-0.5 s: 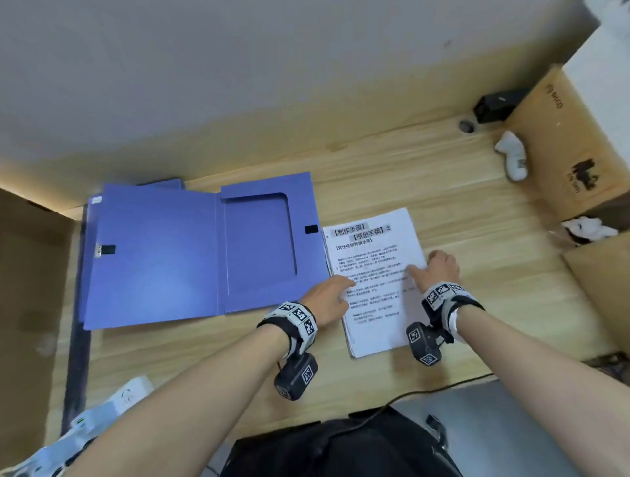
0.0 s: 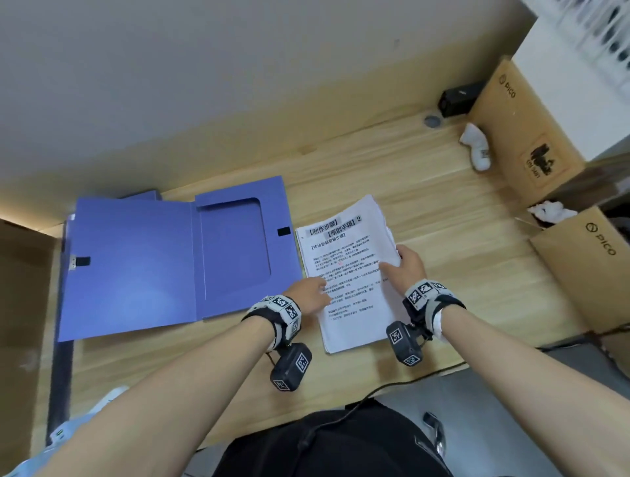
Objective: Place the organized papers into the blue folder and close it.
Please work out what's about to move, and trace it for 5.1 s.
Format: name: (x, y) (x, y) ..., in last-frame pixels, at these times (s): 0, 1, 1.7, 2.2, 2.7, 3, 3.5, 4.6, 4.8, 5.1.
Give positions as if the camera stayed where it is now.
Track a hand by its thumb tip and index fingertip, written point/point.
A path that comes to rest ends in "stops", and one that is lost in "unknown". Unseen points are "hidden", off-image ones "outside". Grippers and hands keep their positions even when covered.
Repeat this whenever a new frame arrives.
stack of printed papers: (351, 274) (169, 234) (76, 258) (166, 234) (179, 226) (204, 226) (223, 239) (223, 239) hidden hidden
blue box folder: (242, 246) (242, 246) (237, 250) (239, 252) (244, 249) (249, 246) (241, 250) (241, 241) (245, 240) (255, 244)
left hand: (324, 294)/(323, 289) (191, 269)/(194, 262) (111, 286)/(121, 285) (196, 279)/(204, 276) (200, 270)/(194, 258) (235, 266)/(226, 254) (147, 282)/(122, 272) (236, 242)/(233, 231) (250, 252)/(253, 246) (235, 279)/(214, 259)
right hand: (384, 265)/(385, 258) (266, 232)/(265, 221) (269, 249)/(273, 220) (263, 246)/(271, 220) (264, 253)/(263, 242) (263, 244)/(270, 223) (270, 243)/(272, 230) (284, 233)/(286, 233) (280, 225)/(285, 235) (298, 251)/(301, 244)

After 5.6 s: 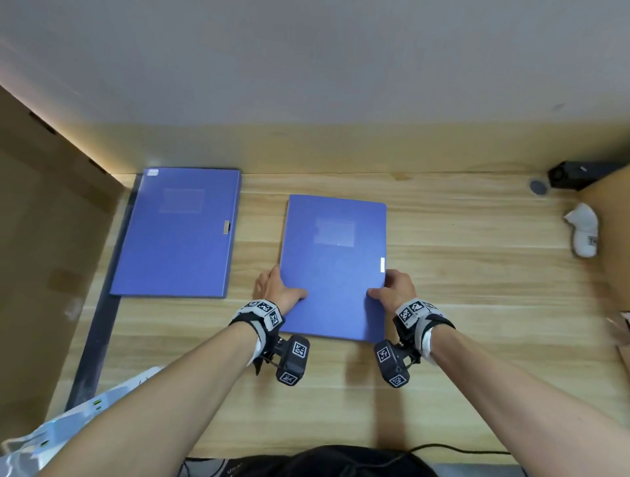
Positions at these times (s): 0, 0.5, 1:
blue box folder: (333, 266) (249, 228) (176, 227)
left hand: (305, 292)/(279, 267) (213, 241)/(194, 224) (143, 238)/(122, 232)
right hand: (369, 294)/(375, 283) (298, 244)/(294, 249) (218, 245)/(216, 232)

